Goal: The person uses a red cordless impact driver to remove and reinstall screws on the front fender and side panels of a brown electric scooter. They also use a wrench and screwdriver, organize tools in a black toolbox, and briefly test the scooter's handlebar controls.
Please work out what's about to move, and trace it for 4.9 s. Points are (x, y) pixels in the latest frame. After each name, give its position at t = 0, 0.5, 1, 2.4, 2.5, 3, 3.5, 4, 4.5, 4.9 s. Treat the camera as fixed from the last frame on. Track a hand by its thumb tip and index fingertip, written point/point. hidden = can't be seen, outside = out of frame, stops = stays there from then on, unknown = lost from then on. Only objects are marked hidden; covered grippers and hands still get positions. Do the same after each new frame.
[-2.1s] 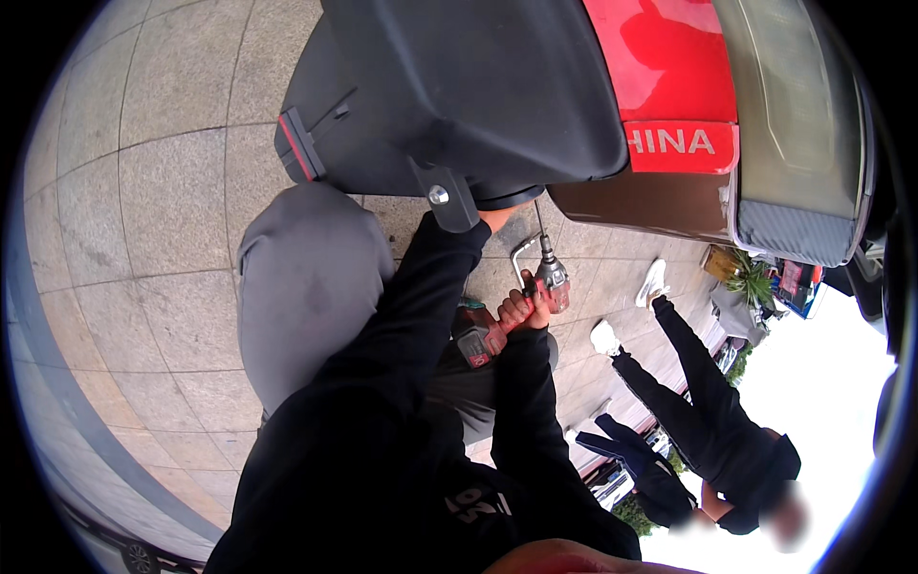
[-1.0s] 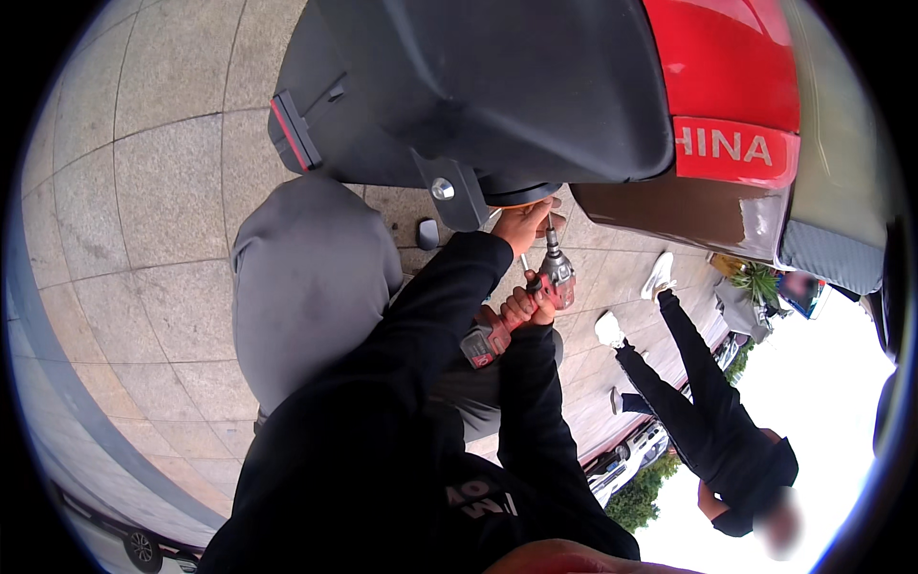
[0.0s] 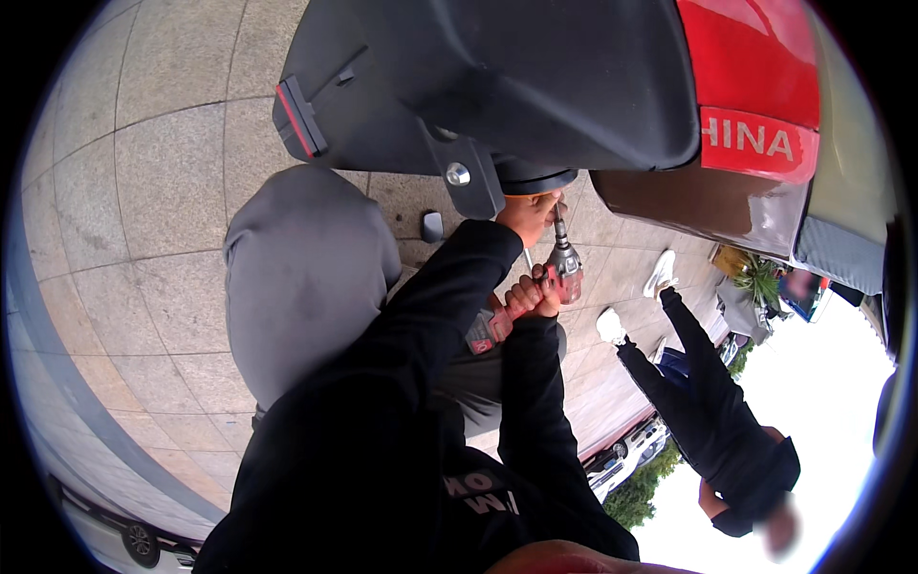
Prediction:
red cordless impact driver: (541, 291) (539, 290) (542, 286) (566, 253) (553, 236) (520, 215) (516, 236) stops
L-shaped metal socket wrench: (528, 258) (528, 254) (536, 251) (563, 303) (559, 300) (534, 265) stops
small black and silver cover cap: (432, 225) (432, 225) (432, 225) (426, 226) (417, 226) (568, 277) (577, 230) (538, 177) (524, 140) (527, 139)
screwdriver bit with socket adapter: (559, 224) (558, 222) (555, 211) (608, 234) (592, 223) (558, 205) (562, 221) stops
left hand: (555, 201)/(558, 195) (557, 184)/(561, 190) (552, 180)/(557, 182) (407, 221)/(413, 195) (397, 215)/(401, 195) (541, 238)/(553, 222) (559, 196)/(563, 182) (567, 140)/(575, 107) (491, 151)/(537, 109) (487, 148)/(531, 104)
right hand: (550, 282)/(539, 276) (548, 277)/(537, 271) (546, 271)/(536, 265) (548, 249)/(565, 237) (532, 233)/(552, 227) (504, 212)/(516, 215) (529, 228)/(549, 201) (503, 164)/(504, 148) (495, 125)/(493, 115) (502, 120)/(489, 112)

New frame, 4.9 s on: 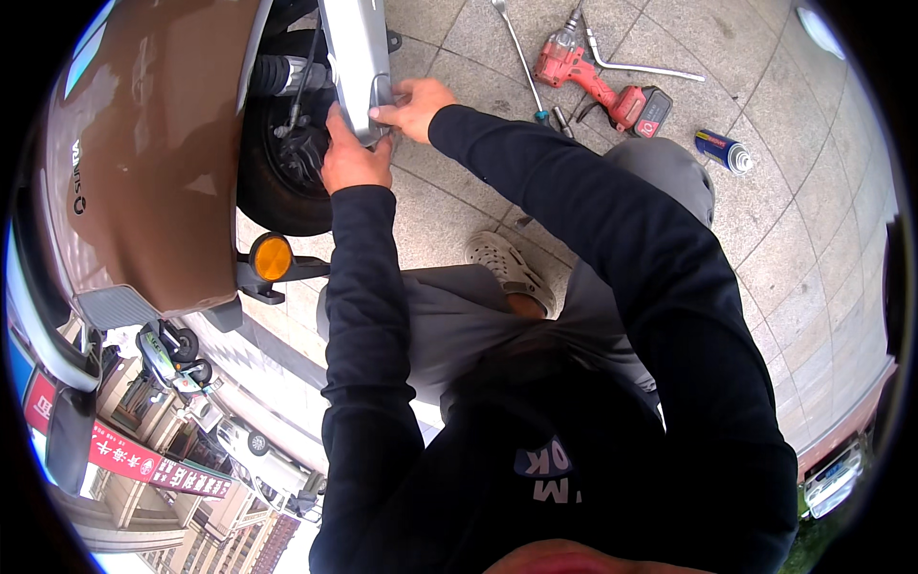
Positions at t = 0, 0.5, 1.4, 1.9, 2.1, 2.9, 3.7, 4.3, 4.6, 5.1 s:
red cordless impact driver: (585, 76) (585, 76) (585, 76) (601, 63) (648, 34) (658, 30) stops
L-shaped metal socket wrench: (628, 67) (628, 67) (628, 67) (628, 67) (628, 67) (628, 67) (628, 67) (628, 67) (620, 68) (602, 39)
tire lever with teal handle: (526, 72) (526, 72) (526, 72) (526, 72) (526, 72) (514, 77) hidden hidden (226, 503) (653, 480)
tire lever with teal handle: (583, 185) (583, 185) (583, 185) (578, 191) (572, 191) (430, 189) (493, 168) (542, 179) (532, 185) (507, 158)
dark metal socket: (562, 122) (562, 122) (562, 122) (562, 122) (562, 122) hidden hidden (554, 239) (555, 254) hidden
screwdriver bit with socket adapter: (577, 14) (577, 14) (577, 14) (585, 2) outside stops
left hand: (388, 136)/(340, 107) (388, 125)/(345, 115) (473, 166)/(464, 169) (560, 199)/(557, 193) (551, 207)/(550, 201) (452, 186)/(449, 180) (504, 128)/(546, 130) (516, 168)/(567, 179) (515, 202)/(558, 188) (523, 170)/(531, 175)
right hand: (372, 115)/(391, 99) (376, 111)/(393, 100) (625, 74)/(632, 59) (619, 89)/(621, 70) (663, 59)/(662, 36) (565, 145)/(557, 88) (610, 302)/(579, 214) (608, 178)/(615, 76) (631, 72)/(629, 51) (608, 53)/(612, 42)

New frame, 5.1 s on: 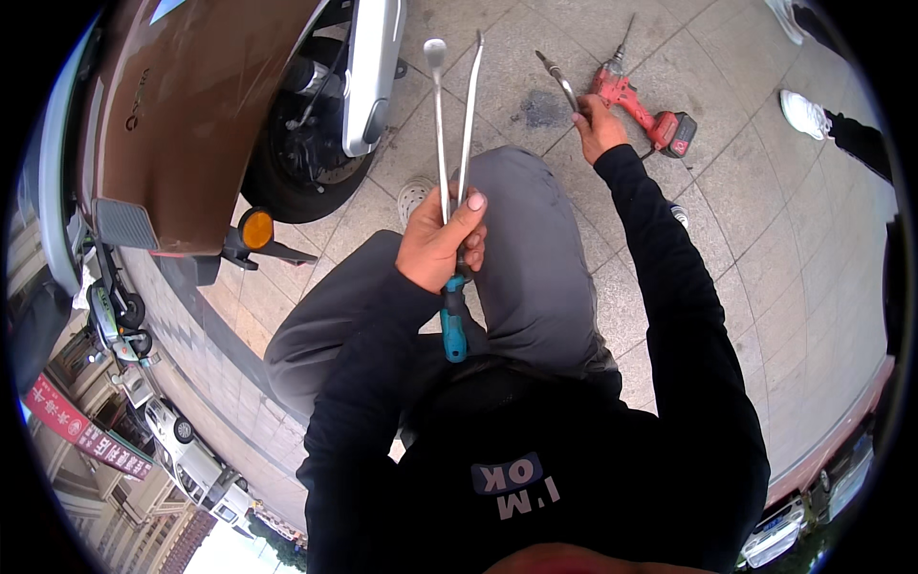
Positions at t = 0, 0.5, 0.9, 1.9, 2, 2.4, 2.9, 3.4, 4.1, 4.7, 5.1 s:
red cordless impact driver: (630, 102) (630, 102) (627, 96) (553, 167) (542, 168) (456, 216) (557, 235) hidden hidden hidden hidden
L-shaped metal socket wrench: (574, 103) (460, 188) (423, 237) (512, 255) (516, 279) (509, 249) (497, 202) hidden hidden hidden hidden
tire lever with teal handle: (446, 201) (445, 159) (401, 189) (487, 147) (487, 101) (369, 83) (493, 100) hidden hidden hidden hidden
tire lever with teal handle: (462, 187) (473, 149) (413, 180) (499, 87) (508, 55) (399, 78) (538, 159) hidden hidden hidden hidden
blue spray can: (678, 217) (678, 217) (678, 217) (678, 217) (678, 217) (690, 251) (705, 311) (715, 395) hidden hidden hidden
screwdriver bit with socket adapter: (621, 49) (621, 49) (622, 49) (608, 25) (612, 33) (514, 1) outside hidden hidden hidden hidden
left hand: (475, 199)/(481, 205) (498, 185)/(487, 172) (454, 217)/(446, 223) (551, 231)/(535, 160) (562, 236)/(549, 161) (518, 250)/(486, 158) (532, 249)/(507, 160) unknown
right hand: (576, 116)/(583, 107) (487, 242)/(495, 208) (629, 94)/(644, 68) (543, 216)/(568, 130) (538, 214)/(571, 132) (627, 194)/(671, 148) (656, 223)/(661, 206) (713, 411)/(733, 377) unknown

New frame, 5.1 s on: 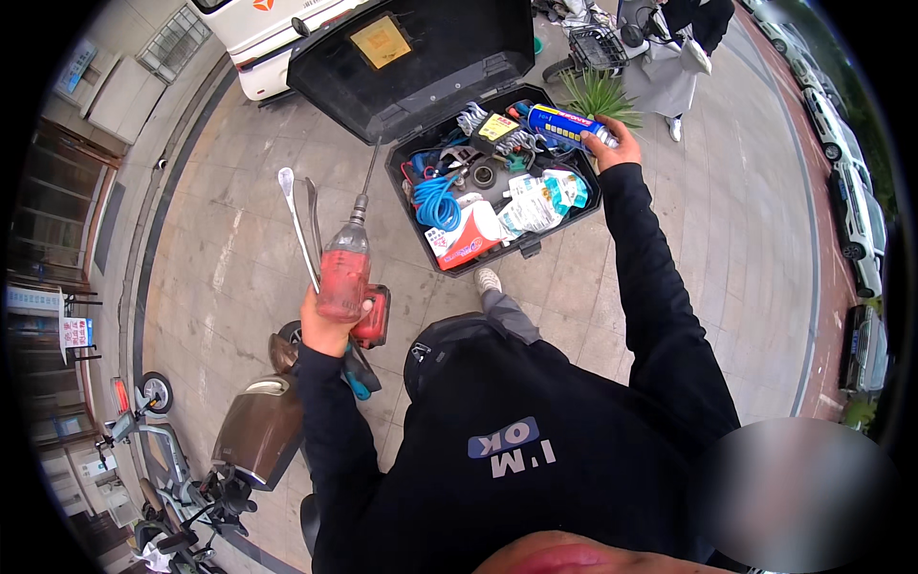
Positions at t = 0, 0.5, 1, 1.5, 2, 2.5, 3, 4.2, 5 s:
red cordless impact driver: (349, 287) (372, 239) (399, 150) (587, 96) (587, 147) (573, 138) (574, 141) (572, 158) (594, 192)
L-shaped metal socket wrench: hidden hidden hidden (444, 109) (459, 101) (466, 96) (460, 109) hidden hidden
tire lever with teal handle: (307, 258) (332, 209) (376, 113) (445, 86) (450, 89) (469, 83) (450, 91) (442, 101) (473, 172)
tire lever with teal handle: (318, 247) (345, 204) (382, 104) (455, 86) (460, 86) (480, 87) (461, 89) (451, 93) (454, 171)
blue spray can: (571, 126) (536, 107) stops
screwdriver bit with socket adapter: (363, 197) (386, 168) (469, 116) (577, 128) (668, 151) (655, 139) (653, 144) (649, 161) (674, 205)
left hand: (372, 304)/(347, 276) (390, 252)/(359, 228) (401, 163)/(400, 145) (458, 113)/(447, 104) (465, 106)/(457, 100) (471, 101)/(462, 88) (464, 111)/(444, 103) (454, 87)/(460, 102) (428, 136)/(442, 148)
right hand: (584, 136)/(596, 122) (557, 113)/(561, 92) (454, 126)/(436, 89) (629, 106)/(641, 75) (637, 159)/(641, 130) (625, 149)/(626, 120) (622, 153)/(622, 127) (620, 172)/(621, 143) (642, 210)/(645, 182)

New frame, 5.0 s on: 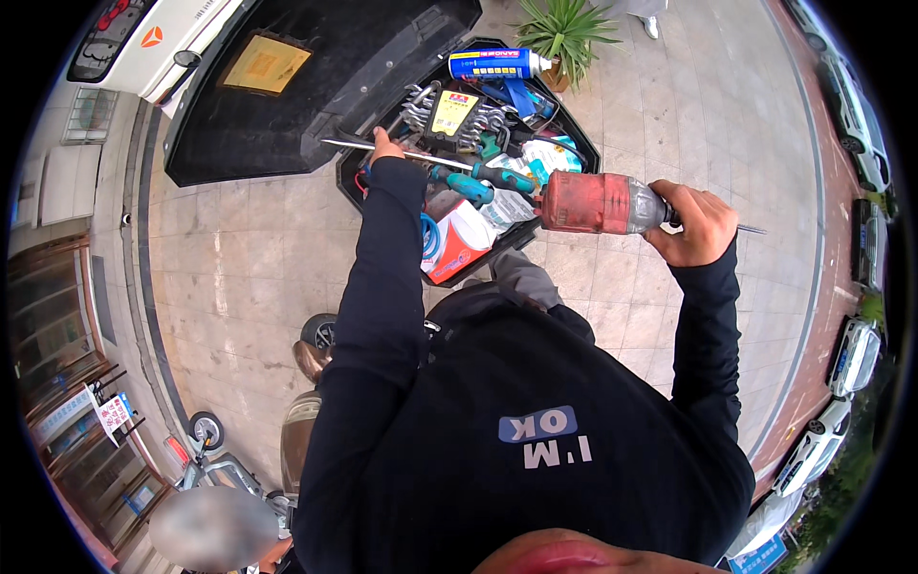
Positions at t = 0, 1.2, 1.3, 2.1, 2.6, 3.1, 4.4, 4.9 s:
red cordless impact driver: (594, 204) (634, 127) (637, 126) (636, 123) (620, 62) (624, 55) (634, 71) (631, 67)
tire lever with teal handle: (416, 165) (438, 179) (442, 174) (459, 152) stops
dark metal socket: hidden hidden hidden (553, 222) hidden hidden (486, 220) hidden
screwdriver bit with socket adapter: (696, 220) (707, 105) (712, 107) (719, 90) hidden hidden (680, 31) (675, 30)
left hand: (374, 131)/(394, 140) (390, 178)/(396, 167) (392, 174)/(396, 162) (559, 220)/(549, 213) (571, 194)/(555, 191) (552, 192)/(535, 193) (494, 220)/(475, 220) (513, 210)/(492, 213)
right hand: (654, 220)/(660, 192) (679, 117)/(674, 93) (685, 120)/(681, 93) (686, 106)/(682, 77) (658, 30)/(641, 4) (657, 33)/(643, 1) (663, 47)/(655, 22) (660, 46)/(652, 21)

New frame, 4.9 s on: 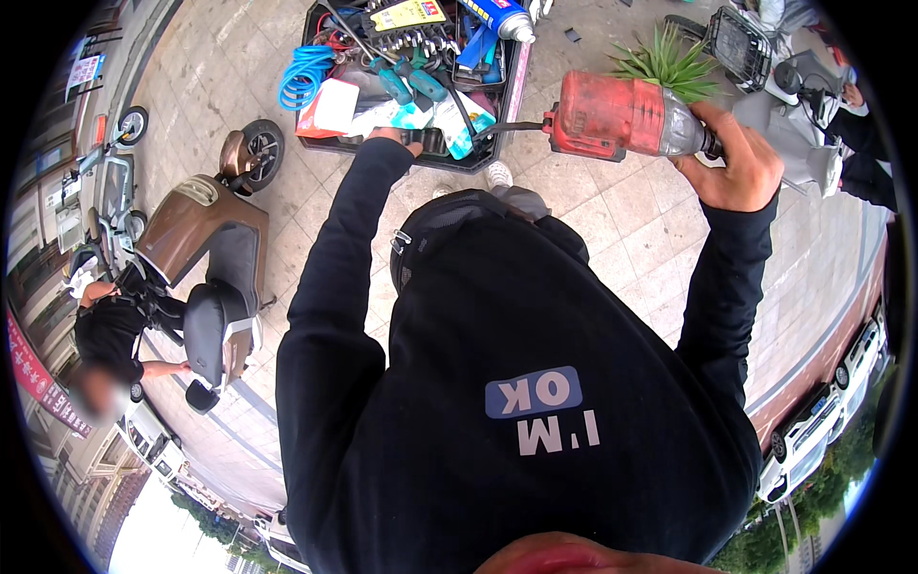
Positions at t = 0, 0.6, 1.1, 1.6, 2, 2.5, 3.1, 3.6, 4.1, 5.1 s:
red cordless impact driver: (608, 118) (603, 115) (602, 120) (603, 119) (604, 118) (598, 116) (571, 121) (487, 133) (288, 276) (247, 311)
screwdriver bit with socket adapter: (717, 146) (707, 144) (704, 152) (703, 150) (703, 150) (704, 139) hidden hidden (348, 226) (435, 4)
left hand: (416, 144)/(402, 131) (419, 145)/(414, 132) (427, 144)/(429, 126) (430, 142)/(419, 133) (429, 134)/(411, 133) (434, 145)/(428, 141) (446, 134)/(442, 132) (421, 191)/(411, 155) (352, 267)/(331, 236) (254, 293)/(247, 285)
right hand: (679, 141)/(695, 104) (674, 139)/(685, 103) (671, 144)/(683, 109) (671, 146)/(684, 109) (669, 144)/(685, 111) (666, 137)/(676, 97) (654, 131)/(661, 79) (586, 129)/(571, 64) (324, 275)/(286, 247) (435, 17)/outside

